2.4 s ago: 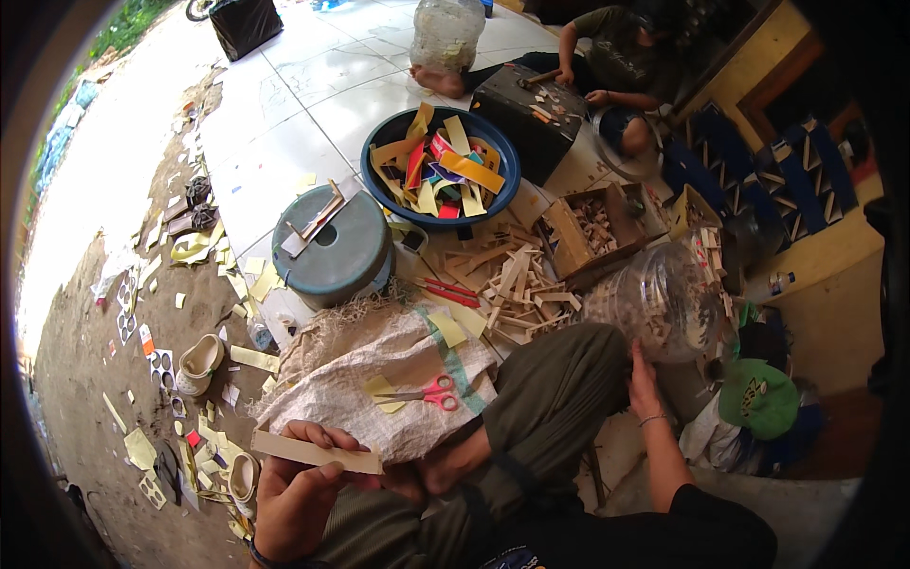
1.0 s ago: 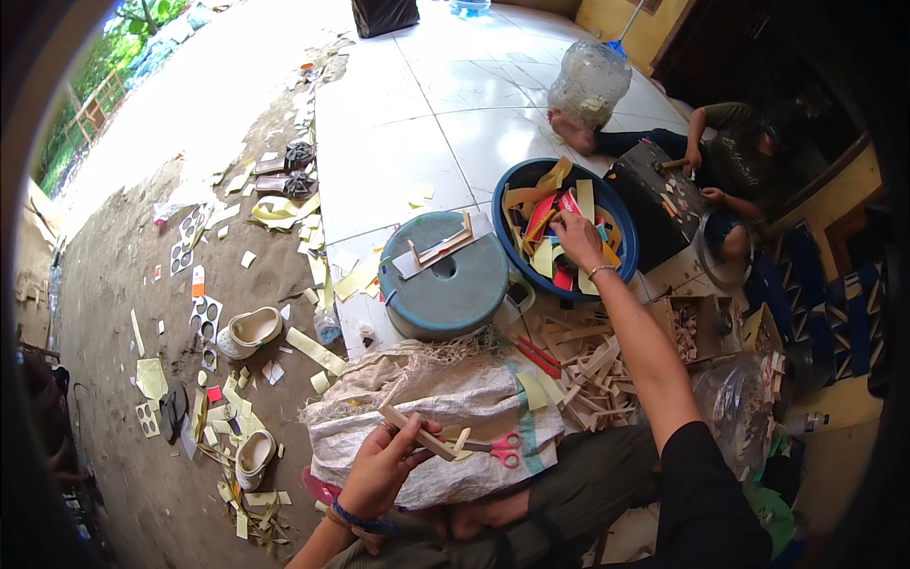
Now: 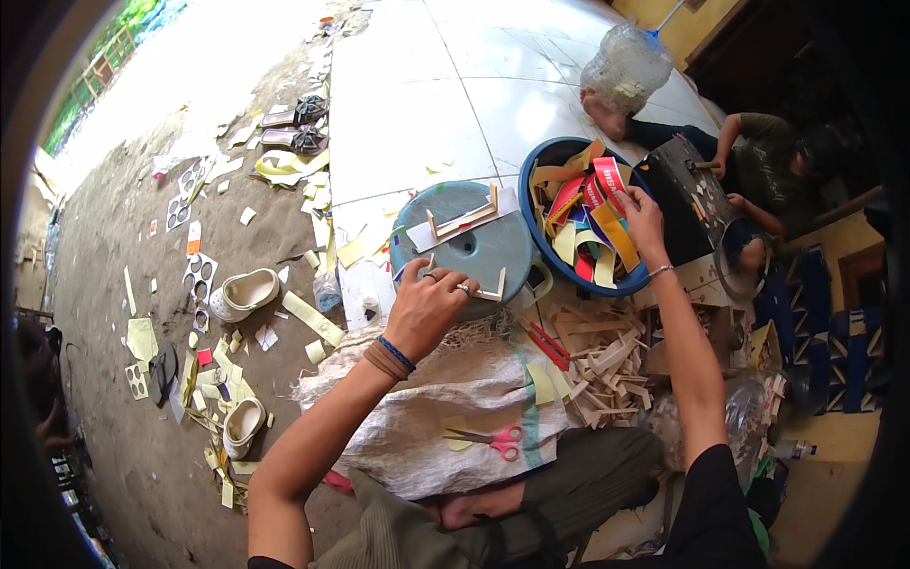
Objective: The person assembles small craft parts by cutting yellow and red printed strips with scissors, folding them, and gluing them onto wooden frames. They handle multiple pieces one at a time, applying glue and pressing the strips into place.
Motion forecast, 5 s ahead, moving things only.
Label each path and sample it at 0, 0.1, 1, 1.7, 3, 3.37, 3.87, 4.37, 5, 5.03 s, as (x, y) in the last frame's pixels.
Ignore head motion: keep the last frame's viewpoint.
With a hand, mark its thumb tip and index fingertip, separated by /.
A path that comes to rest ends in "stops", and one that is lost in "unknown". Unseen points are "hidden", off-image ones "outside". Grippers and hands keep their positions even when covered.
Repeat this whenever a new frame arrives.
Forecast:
red BISMILLAH sticker strip: (610, 182) (612, 188) (389, 508) outside (473, 532) (472, 532) (467, 537) stops
pink-handled scissors: (492, 440) (492, 440) (490, 429) (516, 475) (524, 515) (524, 513) (523, 509) stops
left hand: (457, 297)/(474, 283) (462, 294)/(478, 279) (362, 400)/(326, 345) (436, 480)/(429, 426) (495, 517)/(486, 504) (496, 516)/(486, 502) (493, 514)/(481, 499) stops
right hand: (619, 192)/(623, 191) (623, 201)/(620, 196) (509, 441)/(512, 425) (524, 502)/(519, 491) outside/(491, 506) outside/(506, 522) (517, 566)/(512, 529) (518, 560)/(522, 529) stops

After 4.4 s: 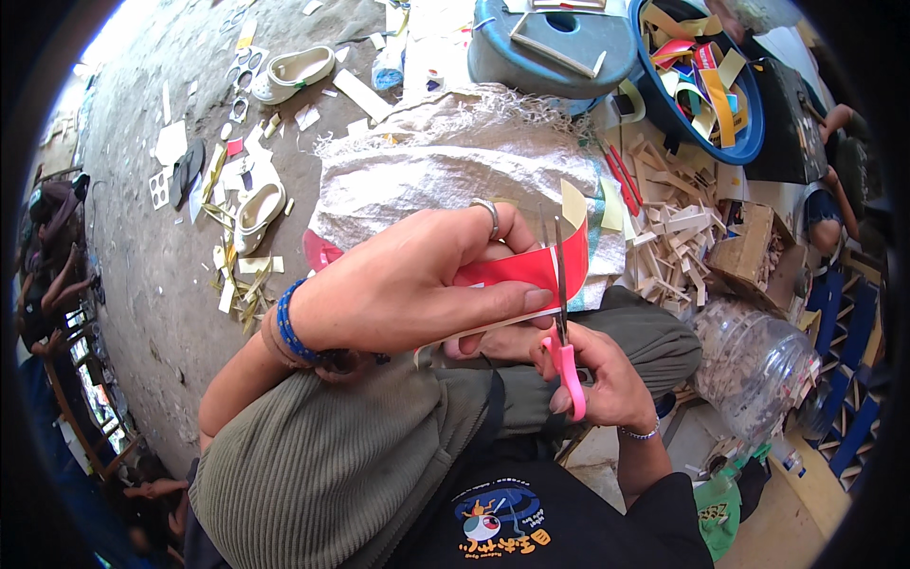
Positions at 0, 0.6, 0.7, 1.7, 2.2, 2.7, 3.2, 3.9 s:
red BISMILLAH sticker strip: (512, 275) (510, 275) (511, 275) (511, 276) (509, 223) (477, 157) (435, 137) (453, 162)
pink-handled scissors: (563, 336) (561, 334) (561, 334) (560, 329) (611, 289) (608, 231) (667, 199) (536, 247)
left hand: (537, 300)/(521, 280) (539, 297)/(524, 282) (538, 298)/(524, 283) (535, 300)/(524, 283) (523, 214)/(528, 186) (430, 108)/(442, 74) (518, 152)/(502, 110) (559, 185)/(519, 116)
right hand: (534, 412)/(551, 369) (534, 403)/(547, 368) (534, 402)/(546, 368) (539, 380)/(561, 368) (546, 338)/(560, 300) (529, 234)/(555, 215) (586, 195)/(598, 184) (480, 303)/(503, 268)

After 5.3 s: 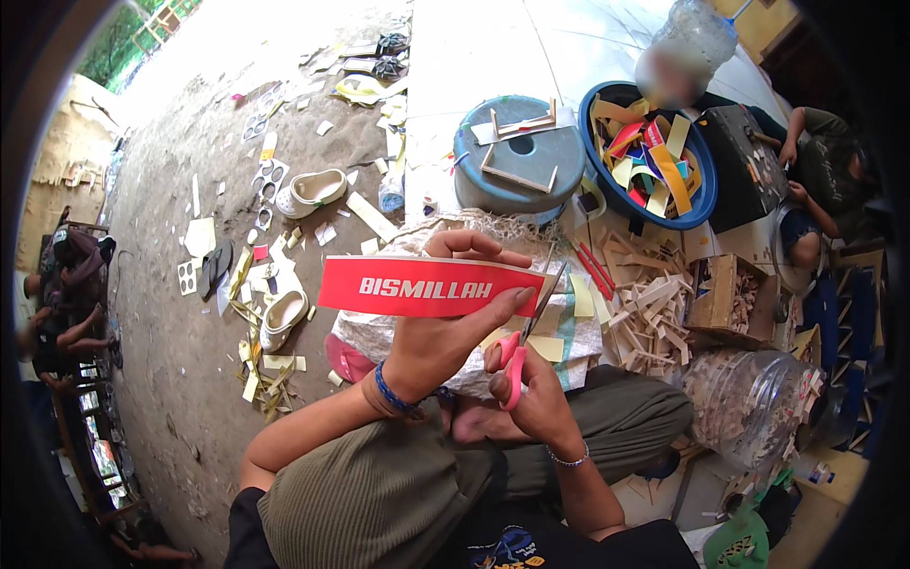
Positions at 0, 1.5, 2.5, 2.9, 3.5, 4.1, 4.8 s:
red BISMILLAH sticker strip: (429, 287) (427, 286) (467, 268) (506, 275) (561, 332) (528, 355) (526, 358)
pink-handled scissors: (523, 339) (521, 334) (567, 337) (560, 346) (574, 326) stops
left hand: (520, 300)/(491, 247) (514, 293)/(487, 243) (493, 291)/(487, 268) (504, 303)/(511, 295) (521, 379)/(528, 360) (533, 339)/(540, 319) (532, 350)/(542, 333)
right hand: (480, 380)/(493, 366) (485, 372)/(493, 373) (562, 362)/(587, 349) (561, 364)/(577, 356) (585, 310)/(583, 295) (571, 345)/(555, 332) (553, 355)/(546, 340)

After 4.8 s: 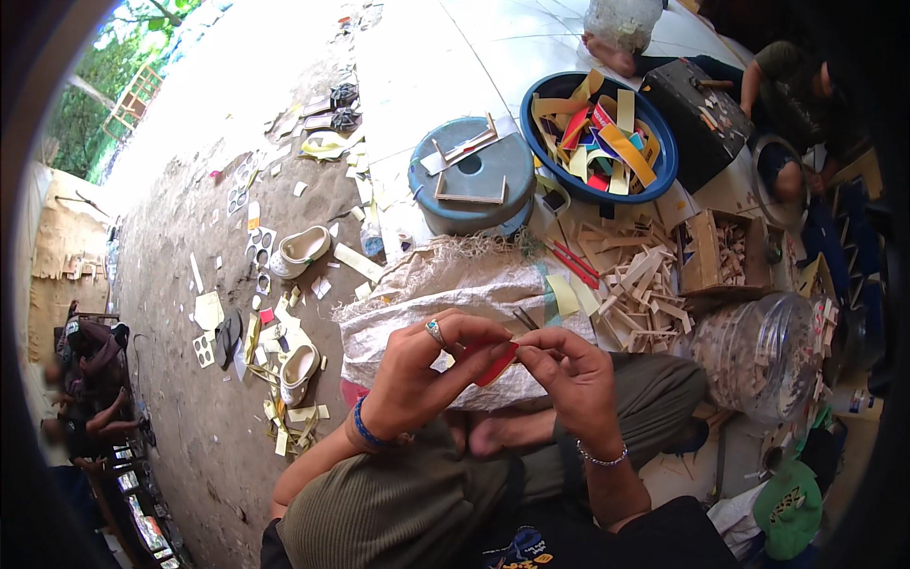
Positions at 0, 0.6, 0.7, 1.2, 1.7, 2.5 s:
red BISMILLAH sticker strip: (495, 363) (490, 367) (490, 368) (483, 363) (482, 360) (495, 329)
left hand: (497, 354)/(501, 336) (490, 356)/(499, 338) (491, 357)/(500, 339) (493, 360)/(488, 306) (486, 354)/(478, 301) (495, 344)/(497, 323)

